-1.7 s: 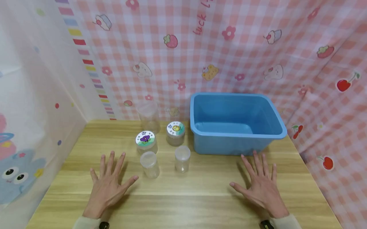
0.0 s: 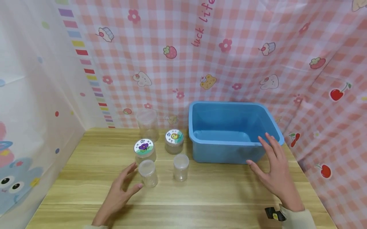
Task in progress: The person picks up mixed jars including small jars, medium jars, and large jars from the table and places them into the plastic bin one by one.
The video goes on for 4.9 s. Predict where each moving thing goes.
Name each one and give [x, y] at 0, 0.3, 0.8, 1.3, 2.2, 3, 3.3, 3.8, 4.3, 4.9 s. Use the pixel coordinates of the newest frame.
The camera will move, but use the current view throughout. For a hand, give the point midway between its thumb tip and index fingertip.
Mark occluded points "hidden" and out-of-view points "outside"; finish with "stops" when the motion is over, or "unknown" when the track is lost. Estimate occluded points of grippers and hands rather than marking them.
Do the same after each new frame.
small clear plastic jar: [148, 173] [148, 173] [148, 173] [149, 173] [151, 170] [153, 156] [156, 149] [163, 138] [173, 129] [190, 119]
left hand: [140, 171] [143, 172] [148, 173] [150, 172] [153, 168] [154, 154] [157, 148] [163, 139] [172, 130] [189, 117]

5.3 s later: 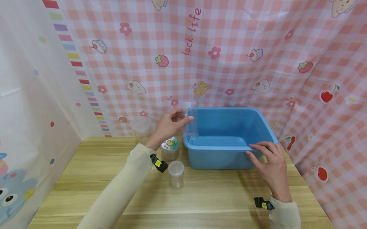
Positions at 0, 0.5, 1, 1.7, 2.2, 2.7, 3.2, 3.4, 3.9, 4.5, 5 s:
small clear plastic jar: [190, 120] [194, 120] [196, 140] stops
left hand: [189, 116] [194, 117] [189, 115] [184, 122] [183, 131] [181, 143] [179, 152] [179, 155] [181, 162] [179, 170] [178, 168]

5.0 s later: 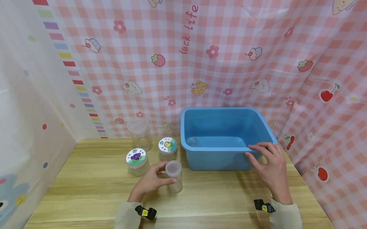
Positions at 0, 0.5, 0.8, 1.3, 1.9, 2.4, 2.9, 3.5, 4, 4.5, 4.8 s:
small clear plastic jar: [174, 176] [175, 174] [174, 171] [174, 165] [180, 151] [185, 139] [187, 128] [191, 124] [214, 142] stops
left hand: [176, 170] [175, 165] [174, 161] [174, 154] [180, 140] [185, 129] [188, 117] [191, 114] [185, 112] [177, 113] [172, 114]

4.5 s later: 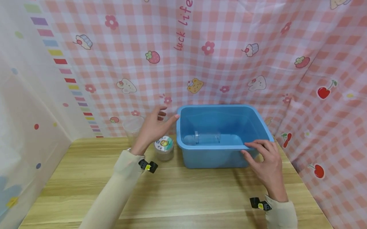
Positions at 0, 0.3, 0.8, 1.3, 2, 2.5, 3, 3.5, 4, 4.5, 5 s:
medium jar with purple cartoon lid: [130, 160] [130, 160] [130, 160] [130, 160] [130, 160] [130, 160] [135, 159] [136, 160] [139, 159] [144, 157] [143, 154]
left hand: [173, 111] [168, 113] [164, 121] [156, 131] [139, 139] [135, 143] [136, 151] [136, 155] [139, 155] [143, 151] [143, 148]

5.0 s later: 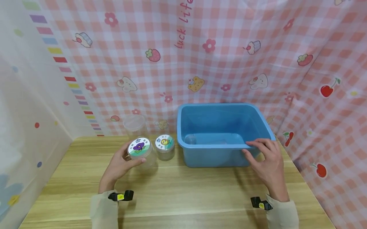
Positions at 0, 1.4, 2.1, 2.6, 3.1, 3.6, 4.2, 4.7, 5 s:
medium jar with purple cartoon lid: [143, 154] [152, 134] [167, 124] [179, 121] [188, 121] [192, 123] [215, 139] stops
left hand: [143, 147] [150, 129] [166, 118] [179, 113] [188, 110] [189, 111] [180, 108] [176, 115] [173, 121]

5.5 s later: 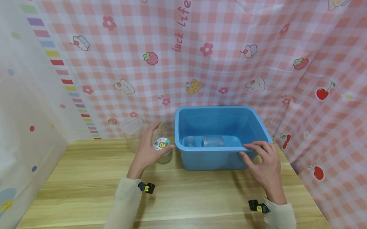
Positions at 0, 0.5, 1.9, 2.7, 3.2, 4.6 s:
medium jar with yellow cartoon lid: [163, 150] [163, 150] [164, 150] [162, 147] [160, 143] [158, 135]
left hand: [167, 133] [164, 139] [162, 147] [160, 143] [158, 140] [153, 133]

